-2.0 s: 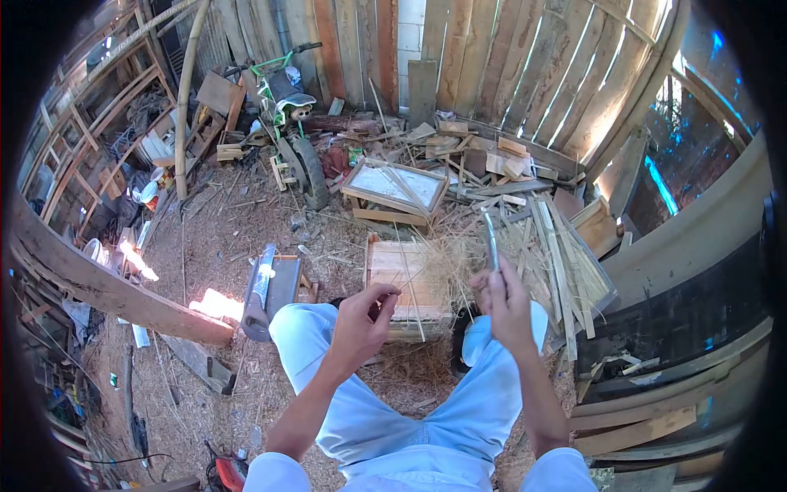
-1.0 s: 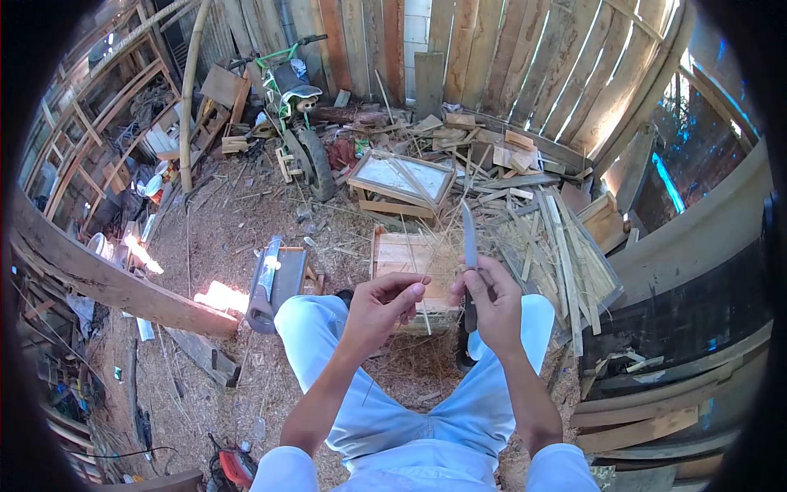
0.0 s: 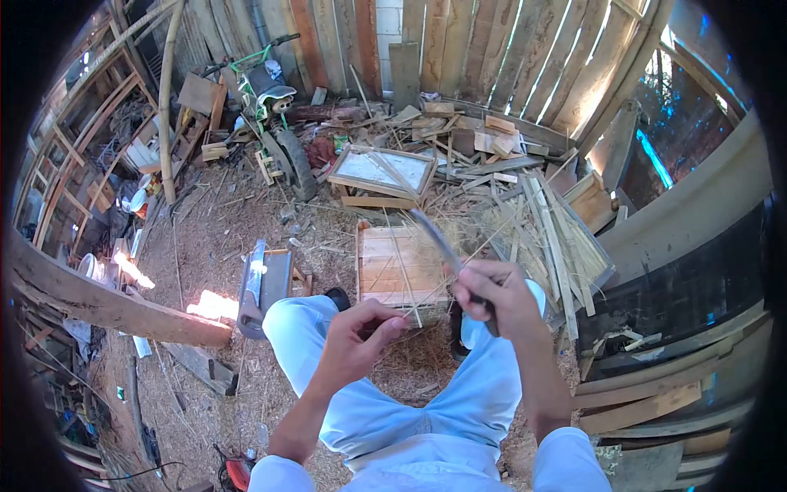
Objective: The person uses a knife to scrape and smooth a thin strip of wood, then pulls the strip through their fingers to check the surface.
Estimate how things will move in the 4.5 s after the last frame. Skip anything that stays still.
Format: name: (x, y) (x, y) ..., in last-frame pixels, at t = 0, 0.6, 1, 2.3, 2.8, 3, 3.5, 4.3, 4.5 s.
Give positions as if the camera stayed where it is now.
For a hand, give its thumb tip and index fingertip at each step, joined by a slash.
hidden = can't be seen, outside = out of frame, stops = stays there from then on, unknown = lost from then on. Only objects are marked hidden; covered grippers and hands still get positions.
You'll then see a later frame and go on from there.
knife with dark handle: (456, 267) (439, 288) (447, 280) (442, 295) (458, 269) (518, 244) (486, 261) (457, 294) (523, 254)
thin wood strip: (437, 289) (444, 287) (431, 296) (424, 320) (422, 319) (402, 325) (413, 326) (426, 329) (413, 328)
left hand: (398, 320)/(401, 316) (404, 315)/(407, 309) (409, 313)/(409, 307) (411, 327)/(411, 322) (410, 331)/(409, 329) (386, 334)/(387, 331) (400, 337)/(401, 334) (415, 336)/(415, 330) (400, 340)/(401, 336)
right hand: (464, 272)/(446, 273) (452, 291)/(440, 303) (455, 285)/(438, 281) (454, 295)/(436, 300) (473, 268)/(461, 274) (520, 243)/(505, 240) (494, 261)/(473, 262) (473, 292)/(451, 296) (528, 256)/(505, 252)

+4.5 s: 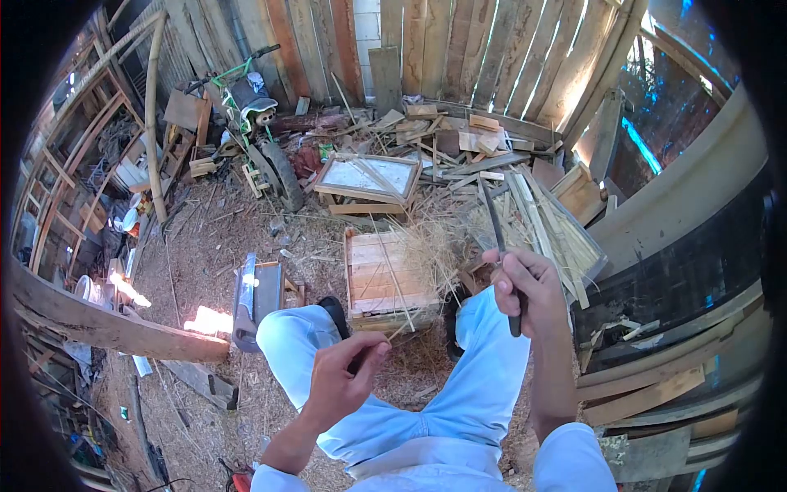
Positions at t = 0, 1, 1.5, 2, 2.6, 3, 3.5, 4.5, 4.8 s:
knife with dark handle: (503, 253) (438, 307) (430, 322) (450, 297) (520, 250) (427, 310) (469, 281) (444, 309) (440, 315)
thin wood strip: (396, 335) (411, 340) (414, 340) (413, 339) (409, 340) (417, 332) (417, 341) stops
left hand: (385, 346)/(386, 343) (403, 349)/(402, 340) (404, 348)/(404, 341) (404, 351)/(403, 342) (399, 355)/(398, 348) (409, 340)/(410, 334) (410, 351)/(410, 344) stops
right hand: (508, 255)/(485, 252) (451, 306)/(430, 312) (439, 323)/(418, 324) (460, 298)/(438, 295) (541, 233)/(520, 223) (438, 314)/(417, 307) (470, 287)/(448, 291) (460, 305)/(442, 313) (452, 321)/(431, 326)

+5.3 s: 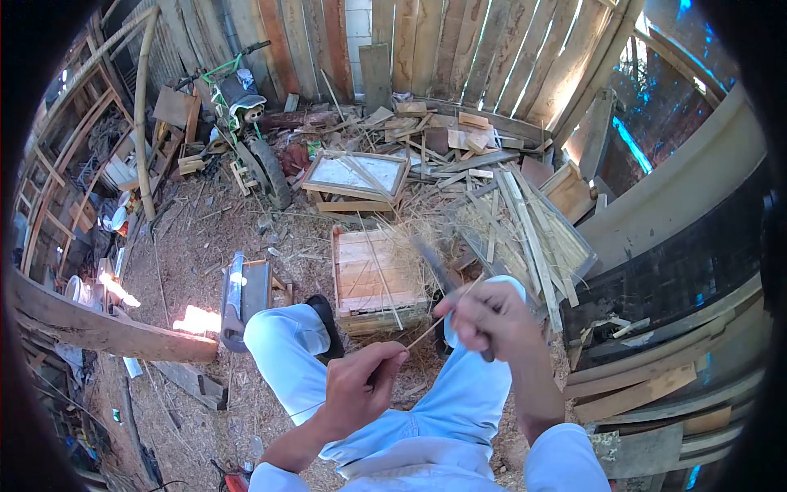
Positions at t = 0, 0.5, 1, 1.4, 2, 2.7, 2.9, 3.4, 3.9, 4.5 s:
knife with dark handle: (451, 292) (475, 274) (426, 313) (434, 293) (415, 299) (437, 271) (422, 291) (455, 266) (432, 289) (422, 303)
thin wood strip: (411, 344) (410, 344) (409, 345) (403, 339) (398, 323) (388, 330) (389, 326) (392, 334) stops
left hand: (401, 354)/(402, 348) (402, 352)/(402, 346) (399, 351)/(400, 349) (395, 345)/(397, 343) (392, 333)/(390, 328) (380, 339)/(382, 333) (379, 336)/(380, 331) (383, 344)/(381, 339) stops
right hand: (463, 302)/(443, 308) (484, 279)/(461, 284) (439, 312)/(415, 314) (444, 295)/(428, 306) (420, 302)/(401, 300) (440, 282)/(418, 288) (429, 290)/(410, 299) (456, 271)/(434, 279) (438, 299)/(417, 306) (433, 305)/(410, 297)

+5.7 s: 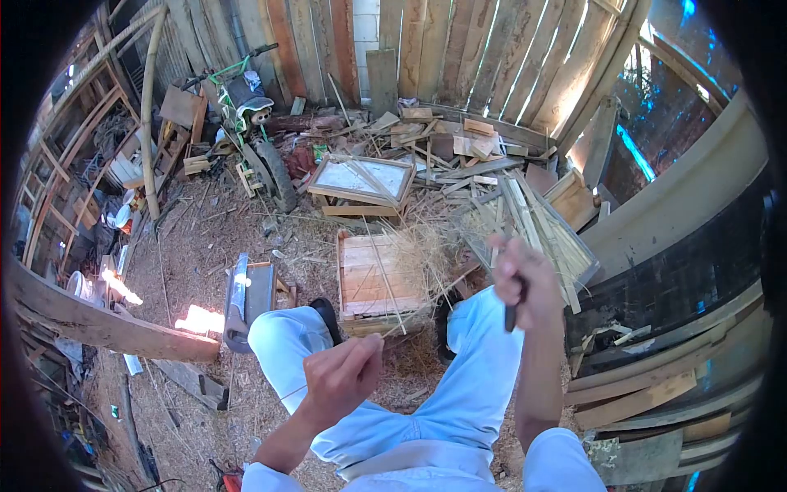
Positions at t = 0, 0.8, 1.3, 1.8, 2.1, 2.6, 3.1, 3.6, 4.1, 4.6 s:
knife with dark handle: (509, 252) (424, 299) (403, 308) (452, 270) (404, 254) (433, 201) (410, 213) (408, 213) (447, 196) (409, 214)
thin wood strip: (387, 335) (415, 310) (401, 317) (380, 307) (380, 272) (363, 231) (391, 231) (391, 231) (380, 235) (377, 232)
left hand: (380, 346)/(382, 341) (387, 338)/(383, 335) (386, 332)/(386, 327) (353, 325)/(355, 321) (360, 286)/(360, 281) (351, 239)/(351, 237) (377, 240)/(376, 238) (374, 242)/(374, 240) (362, 248)/(361, 246) (358, 241)/(358, 238)
right hand: (511, 243)/(485, 240) (435, 302)/(413, 303) (413, 306)/(395, 312) (455, 259)/(433, 262) (413, 247)/(395, 254) (436, 200)/(424, 205) (415, 214)/(403, 219) (410, 215)/(400, 218) (451, 192)/(438, 194) (415, 217)/(408, 214)

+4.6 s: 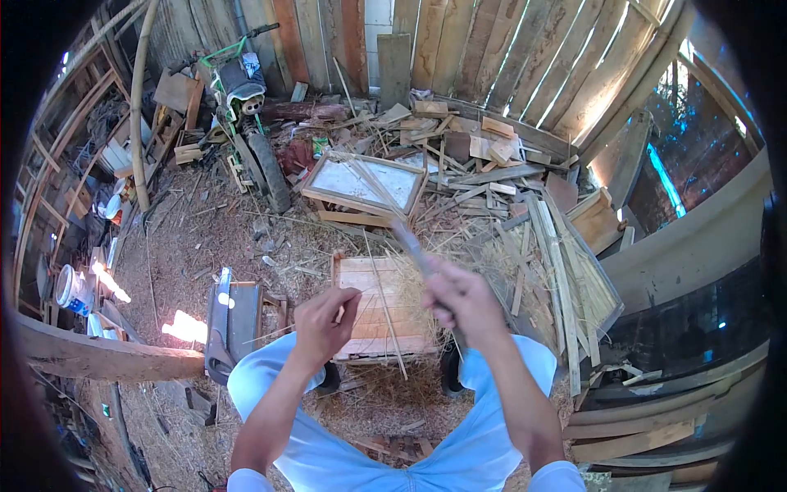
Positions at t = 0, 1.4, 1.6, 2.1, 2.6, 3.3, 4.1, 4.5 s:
knife with dark handle: (425, 268) (488, 252) (517, 240) (399, 285) (460, 255) (434, 261) (401, 291) (427, 269)
thin wood strip: (381, 289) (394, 277) (400, 265) (467, 245) (437, 257) (458, 248) (469, 241) (466, 245)
left hand: (354, 297)/(355, 294) (351, 296)/(349, 292) (325, 293)/(323, 289) (369, 302)/(368, 301) (352, 302)/(348, 299) (370, 302)/(369, 300) (378, 314)/(381, 308) (375, 316)/(375, 310)
right hand: (435, 276)/(424, 264) (491, 235)/(475, 236) (527, 227)/(511, 222) (406, 285)/(391, 284) (463, 245)/(449, 246) (438, 254)/(425, 258) (410, 286)/(400, 291) (429, 268)/(421, 271)

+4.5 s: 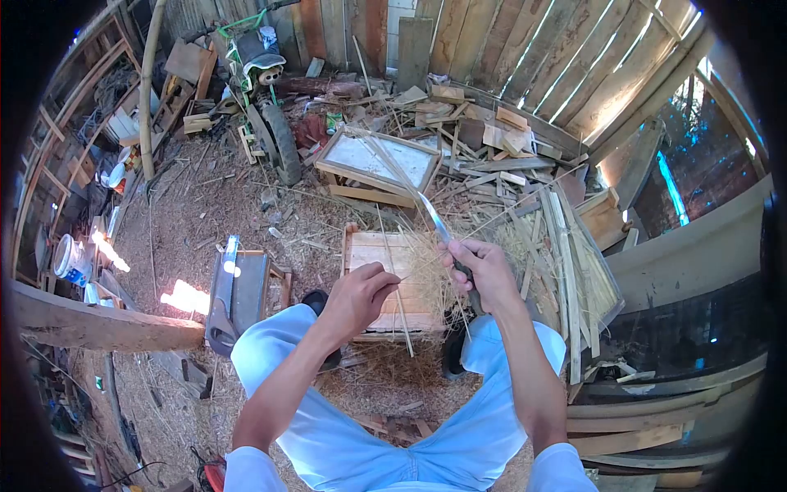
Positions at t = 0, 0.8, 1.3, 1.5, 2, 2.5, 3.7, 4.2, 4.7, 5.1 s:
knife with dark handle: (450, 244) (429, 257) (517, 232) (554, 231) (451, 239) (427, 265) (440, 255) (487, 246) (537, 223) (424, 250)
thin wood strip: (489, 223) (485, 229) (454, 236) (445, 238) (351, 175) (292, 180) (330, 216) (408, 245) (435, 205) (462, 215)
left hand: (395, 287)/(395, 281) (387, 279)/(390, 274) (351, 276)/(357, 271) (328, 275)/(332, 269) (380, 246)/(382, 242) (372, 238)/(369, 233) (377, 239)/(380, 235) (337, 238)/(338, 226) (345, 244)/(345, 238) (390, 269)/(399, 268)
right hand: (453, 242)/(443, 245) (434, 253)/(421, 258) (520, 216)/(508, 213) (560, 217)/(546, 213) (444, 243)/(443, 247) (420, 274)/(422, 271) (428, 260)/(431, 249) (474, 253)/(476, 246) (534, 218)/(525, 210) (429, 256)/(419, 237)

